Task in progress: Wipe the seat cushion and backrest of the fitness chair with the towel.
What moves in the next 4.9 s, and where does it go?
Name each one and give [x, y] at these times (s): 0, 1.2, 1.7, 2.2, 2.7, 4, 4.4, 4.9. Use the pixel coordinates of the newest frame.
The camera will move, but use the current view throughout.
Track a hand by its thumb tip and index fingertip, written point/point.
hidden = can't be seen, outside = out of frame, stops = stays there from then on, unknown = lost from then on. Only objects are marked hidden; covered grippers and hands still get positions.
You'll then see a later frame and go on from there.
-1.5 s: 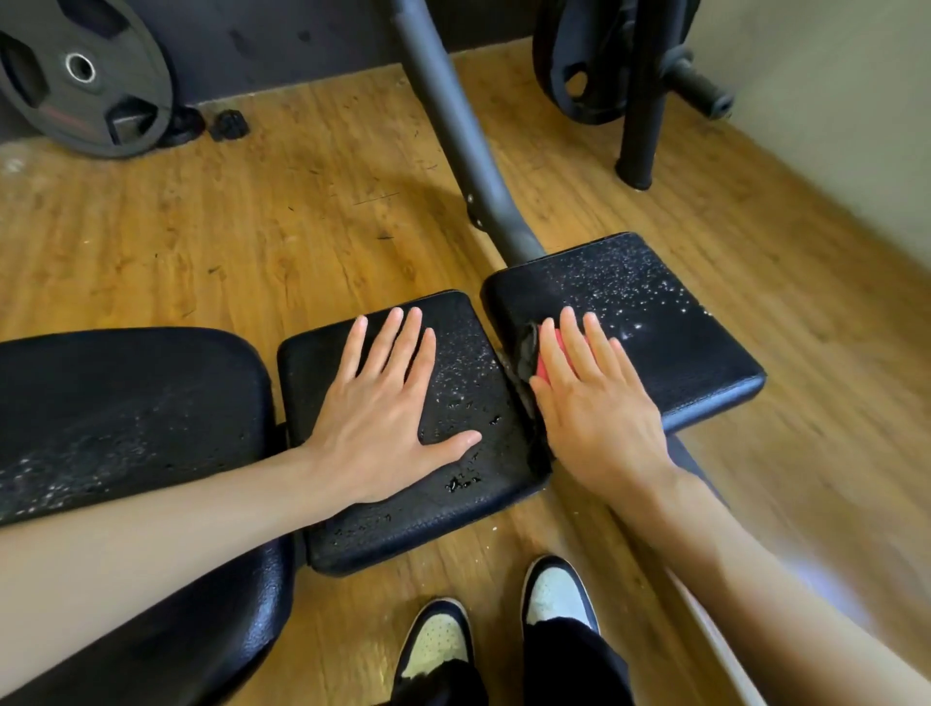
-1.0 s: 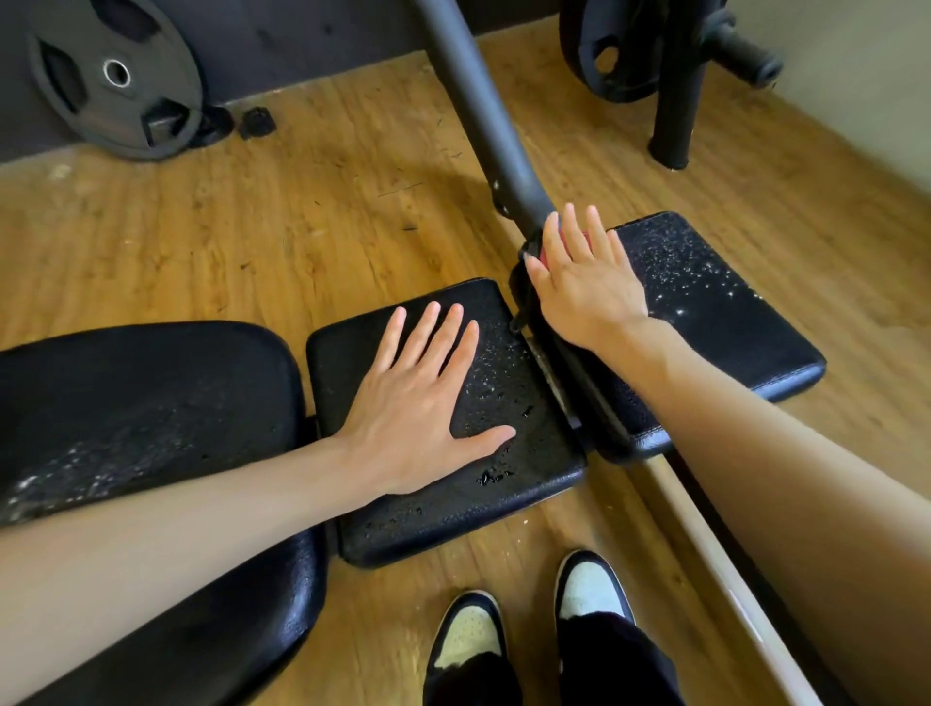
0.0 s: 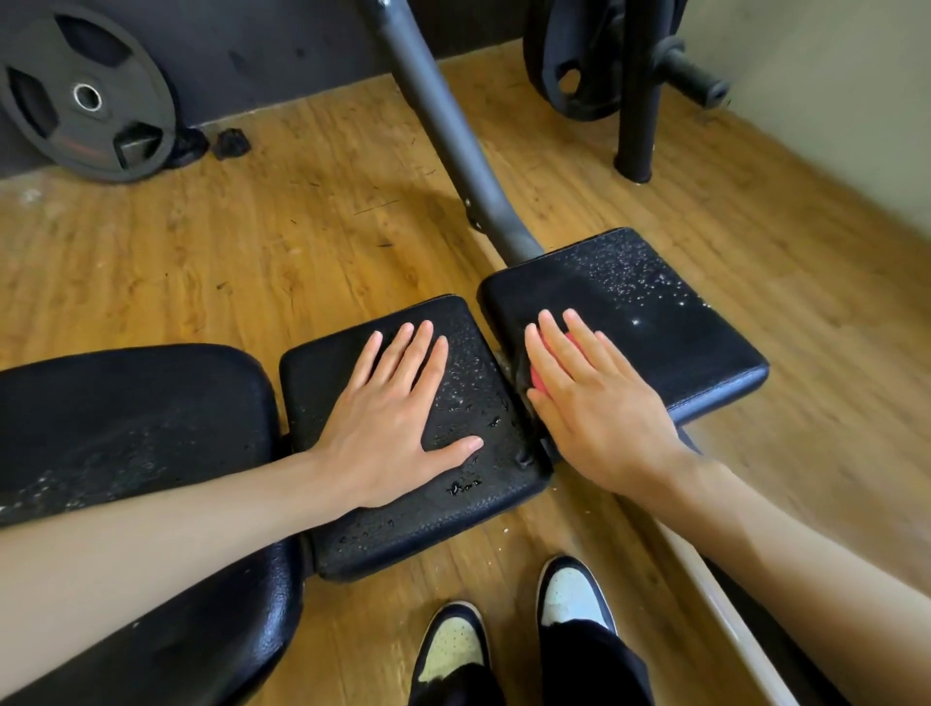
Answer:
pink and black towel: [537, 378] [510, 315] [565, 313] [583, 356] [644, 310] [704, 310] [664, 276] [681, 299]
right hand: [538, 385]/[536, 334] [509, 318]/[522, 268] [574, 313]/[593, 268] [594, 365]/[596, 312] [659, 323]/[674, 282] [702, 337]/[732, 307] [673, 237]/[679, 267] [681, 280]/[680, 262]

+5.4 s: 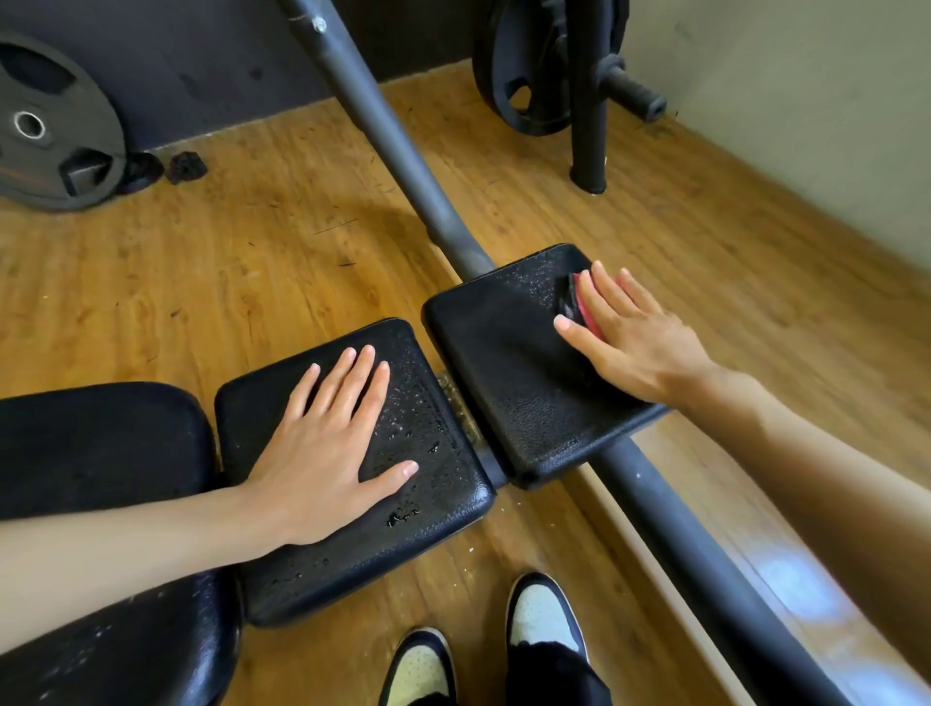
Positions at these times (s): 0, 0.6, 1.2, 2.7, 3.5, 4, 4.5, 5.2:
pink and black towel: [580, 303] [597, 288] [573, 276] [561, 288] [559, 279] [602, 329] [561, 253] [437, 286]
right hand: [560, 317]/[579, 270] [593, 256]/[585, 250] [573, 234]/[567, 233] [564, 287]/[564, 251] [563, 265]/[568, 228] [607, 327]/[611, 279] [482, 264]/[480, 230] [445, 282]/[441, 267]

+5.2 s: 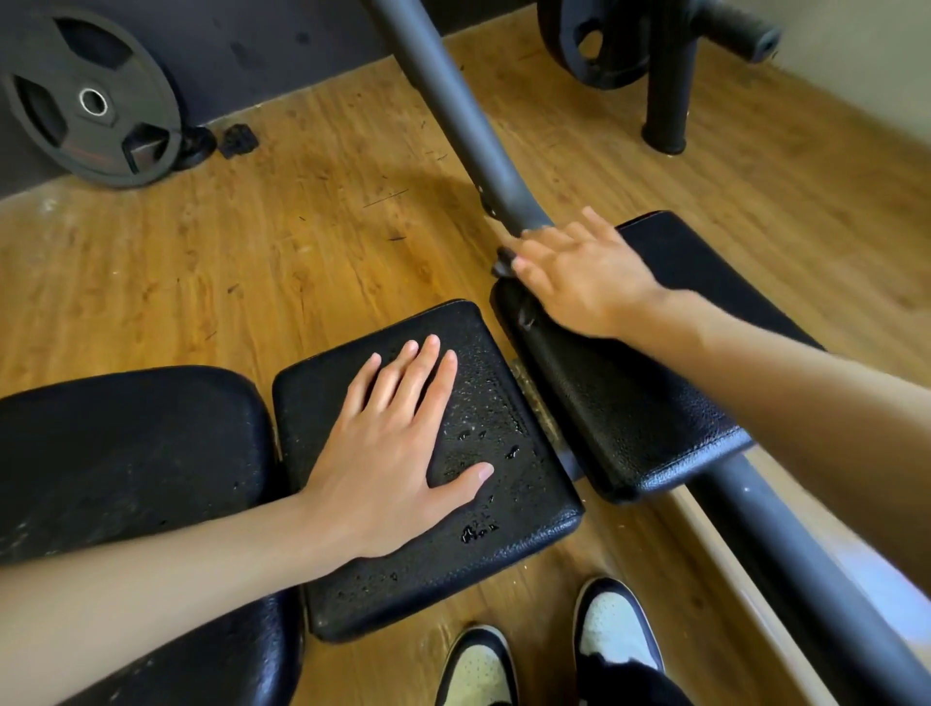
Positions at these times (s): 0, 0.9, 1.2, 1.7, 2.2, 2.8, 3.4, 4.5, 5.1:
pink and black towel: [508, 263] [538, 260] [550, 393] [628, 477] [758, 442] [728, 437] [711, 410] [840, 387] [737, 306]
right hand: [520, 259]/[512, 240] [553, 250]/[545, 247] [566, 431]/[540, 382] [632, 494]/[612, 438] [714, 467]/[772, 435] [695, 437]/[758, 390] [636, 420]/[625, 370] [805, 430]/[816, 358] [701, 229]/[705, 209]

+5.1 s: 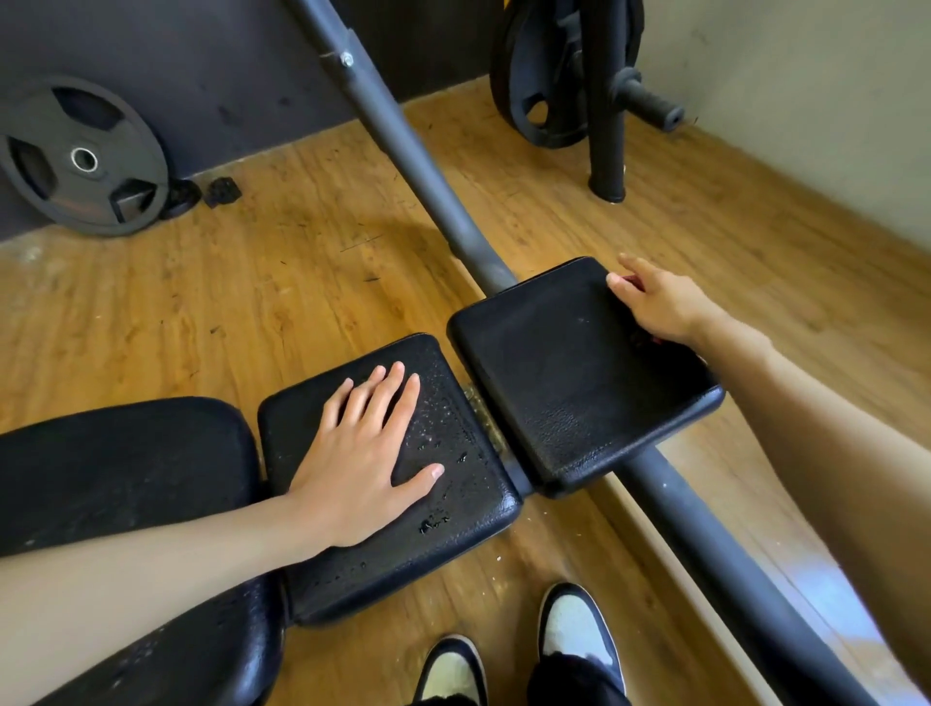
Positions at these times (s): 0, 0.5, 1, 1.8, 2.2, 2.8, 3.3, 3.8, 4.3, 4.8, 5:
pink and black towel: [646, 332] [684, 342] [584, 258] [522, 300] [489, 322] [523, 415] [477, 334] [447, 421] [405, 377] [408, 340] [398, 386]
left hand: [438, 458]/[411, 380] [436, 457]/[409, 386] [436, 457]/[411, 381] [435, 461]/[411, 378] [439, 460]/[411, 377] [437, 458]/[411, 376] [437, 459]/[409, 377] [384, 475]/[359, 408] [359, 487]/[324, 419] [351, 481]/[322, 419] [351, 482]/[324, 421]
right hand: [610, 272]/[617, 255] [679, 333]/[664, 306] [585, 264]/[581, 235] [516, 332]/[512, 293] [478, 348]/[476, 306] [537, 450]/[504, 400] [489, 368]/[469, 321] [459, 452]/[438, 399] [418, 396]/[406, 354] [412, 358]/[401, 312] [393, 407]/[366, 361]

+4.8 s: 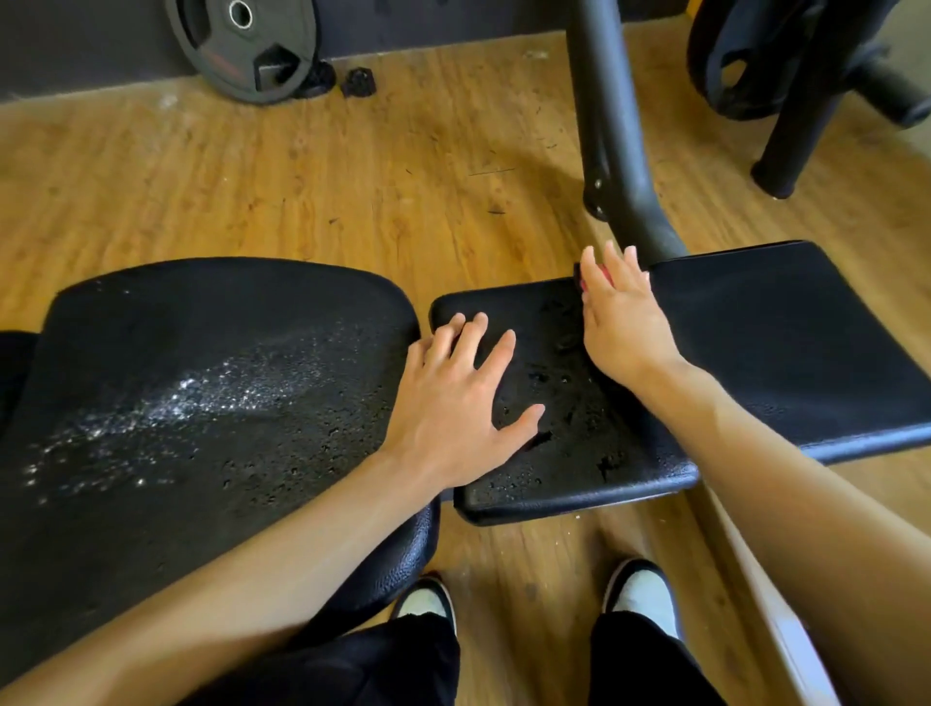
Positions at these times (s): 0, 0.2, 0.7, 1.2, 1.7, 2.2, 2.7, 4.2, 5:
pink and black towel: [595, 278] [582, 321] [595, 313] [627, 368] [623, 402] [485, 461] [515, 482] hidden [454, 300]
left hand: [535, 399]/[502, 331] [533, 400]/[502, 334] [529, 395]/[499, 335] [450, 401]/[471, 355] [439, 407]/[462, 358] [419, 418]/[424, 363] [431, 432]/[432, 363] [435, 425]/[405, 331] [433, 423]/[398, 336]
right hand: [596, 297]/[596, 247] [570, 341]/[555, 286] [561, 314]/[562, 266] [637, 401]/[621, 347] [647, 444]/[625, 382] [503, 485]/[453, 433] [501, 506]/[469, 460] [433, 336]/[456, 282] [425, 317]/[448, 269]

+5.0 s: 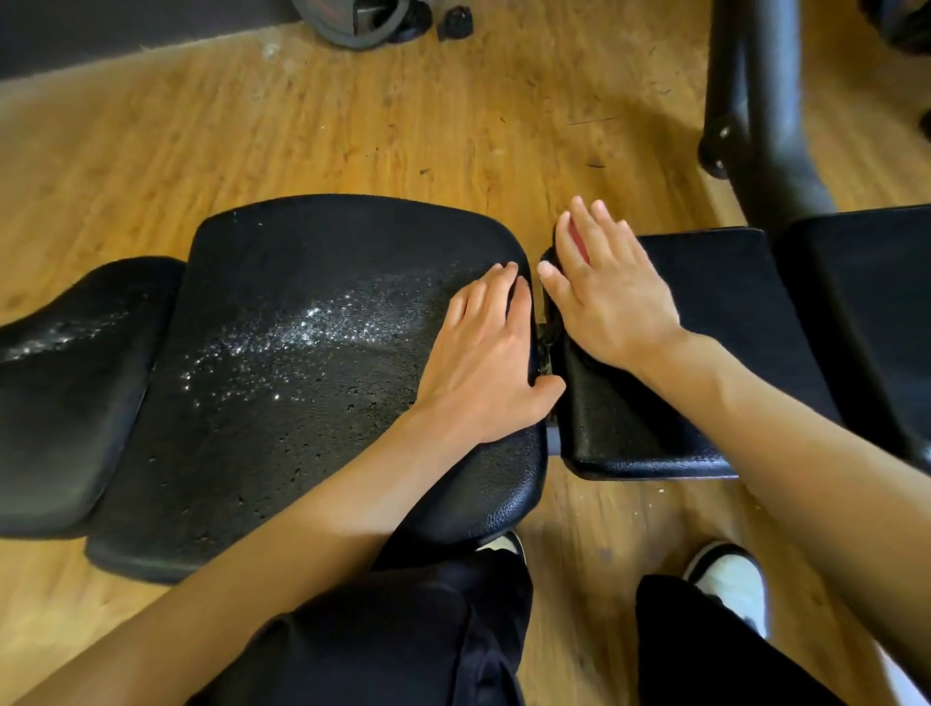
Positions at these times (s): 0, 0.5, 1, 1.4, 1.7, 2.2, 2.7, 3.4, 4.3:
pink and black towel: [576, 247] [640, 360] [588, 240] [638, 349] [669, 351] [721, 356] [749, 277] [730, 245] [743, 259]
left hand: [547, 373]/[513, 282] [552, 370]/[512, 283] [543, 364]/[511, 284] [550, 364]/[513, 282] [533, 347]/[508, 284] [532, 350]/[507, 292] [538, 348]/[512, 286] stops
right hand: [547, 263]/[570, 215] [648, 402]/[636, 338] [561, 260]/[591, 209] [648, 398]/[635, 327] [578, 270]/[609, 223] [713, 401]/[714, 333] [715, 298]/[747, 239] [711, 250]/[758, 193] [716, 284]/[764, 227]

